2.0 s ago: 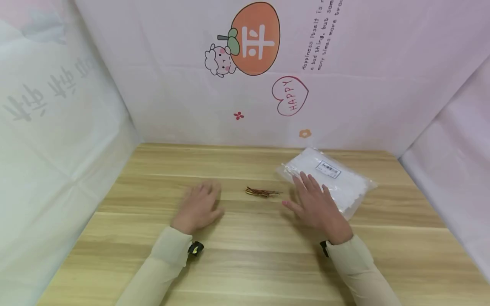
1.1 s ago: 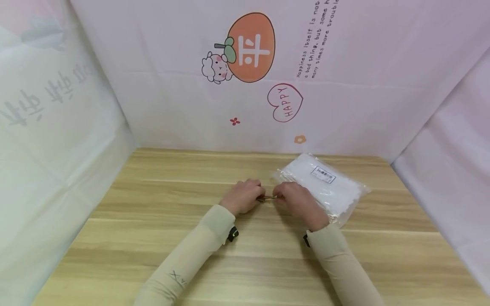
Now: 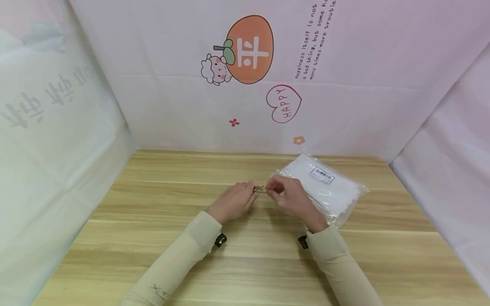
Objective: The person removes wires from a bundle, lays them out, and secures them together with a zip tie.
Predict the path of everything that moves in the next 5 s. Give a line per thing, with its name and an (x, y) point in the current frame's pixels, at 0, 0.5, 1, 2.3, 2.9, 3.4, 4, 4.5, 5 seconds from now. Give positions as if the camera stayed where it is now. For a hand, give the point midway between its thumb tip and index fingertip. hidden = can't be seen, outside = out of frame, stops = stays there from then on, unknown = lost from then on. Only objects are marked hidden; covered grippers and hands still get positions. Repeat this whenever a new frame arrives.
bundle of colored wires: (257, 190) (254, 197) (254, 203) (227, 199) (211, 199) (244, 206) (215, 203) (197, 201) (205, 198)
left hand: (260, 196) (254, 202) (253, 208) (226, 207) (214, 205) (251, 212) (219, 212) (201, 208) (208, 207)
right hand: (271, 192) (263, 202) (264, 206) (294, 196) (309, 193) (292, 199) (310, 192) (311, 197) (302, 203)

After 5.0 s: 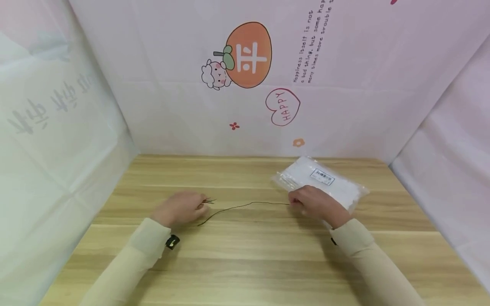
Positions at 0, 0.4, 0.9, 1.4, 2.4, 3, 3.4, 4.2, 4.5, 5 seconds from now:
bundle of colored wires: (207, 201) (227, 200) (243, 202) (245, 203) (234, 202) (215, 203) (205, 202) (197, 199) (193, 205) (190, 206)
left hand: (210, 209) (226, 206) (243, 209) (244, 209) (235, 210) (223, 209) (213, 208) (202, 206) (199, 208) (197, 212)
right hand: (302, 204) (292, 204) (261, 202) (259, 207) (270, 204) (297, 196) (306, 195) (309, 194) (316, 194) (318, 196)

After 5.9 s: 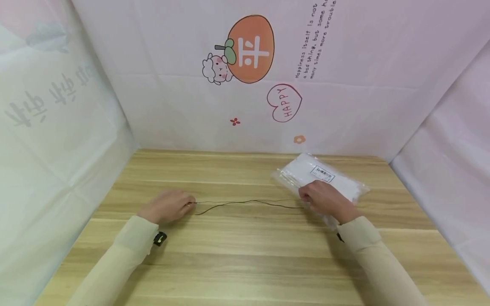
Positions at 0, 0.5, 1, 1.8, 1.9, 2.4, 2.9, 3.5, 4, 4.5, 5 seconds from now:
bundle of colored wires: (191, 203) (188, 204) (195, 197) (233, 200) (238, 201) (245, 200) (237, 202) (224, 200) (211, 201) (204, 198) (201, 197)
left hand: (197, 208) (193, 209) (197, 203) (236, 204) (239, 204) (244, 206) (242, 209) (229, 207) (216, 209) (212, 202) (204, 202)
right hand: (318, 200) (306, 201) (306, 202) (262, 202) (258, 203) (255, 204) (268, 201) (284, 194) (307, 189) (309, 191) (315, 190)

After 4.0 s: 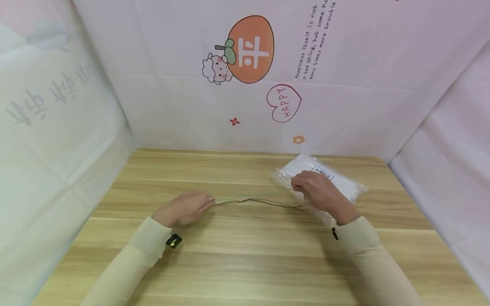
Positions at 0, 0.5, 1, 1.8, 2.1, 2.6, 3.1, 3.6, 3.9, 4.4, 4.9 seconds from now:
bundle of colored wires: (211, 201) (203, 197) (200, 196) (197, 199) (195, 200) (196, 199) (191, 196) (204, 197) (218, 197) (243, 206) (238, 207)
green wire: (252, 195) (251, 192) (252, 195) (249, 197) (248, 198) (247, 201) (247, 211) (248, 216) stops
left hand: (216, 208) (212, 202) (203, 201) (199, 204) (197, 203) (200, 205) (198, 203) (209, 202) (223, 202) (246, 212) (244, 214)
right hand: (306, 189) (308, 191) (313, 190) (311, 194) (309, 198) (306, 202) (302, 206) (301, 200) (283, 200) (255, 206) (267, 207)

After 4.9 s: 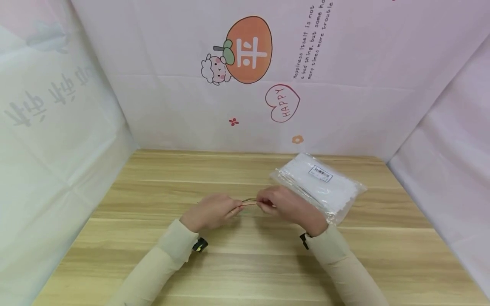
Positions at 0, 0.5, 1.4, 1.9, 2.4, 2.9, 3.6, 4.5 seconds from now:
bundle of colored wires: (237, 207) (233, 206) (216, 204) (203, 203) (193, 201) (233, 198) (210, 204) (194, 203)
red wire: (250, 204) (250, 204) (250, 201) (251, 200) (254, 199) (261, 197) (258, 198) (248, 201)
left hand: (244, 214) (242, 213) (222, 210) (209, 210) (198, 206) (239, 203) (214, 208) (200, 208)
right hand: (266, 206) (271, 208) (291, 201) (303, 199) (309, 203) (303, 197) (313, 194) (310, 203)

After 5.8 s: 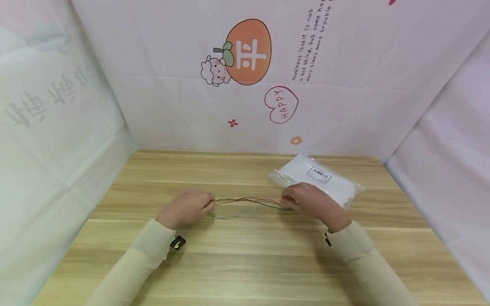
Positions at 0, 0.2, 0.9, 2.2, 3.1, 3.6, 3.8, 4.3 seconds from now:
bundle of colored wires: (211, 201) (223, 202) (245, 209) (236, 208) (234, 210) (233, 208) (238, 207) (235, 201)
left hand: (215, 206) (225, 207) (245, 213) (243, 215) (235, 216) (239, 215) (244, 215) (241, 207)
right hand: (289, 204) (275, 205) (257, 210) (274, 207) (288, 203) (283, 205) (275, 209) (280, 210)

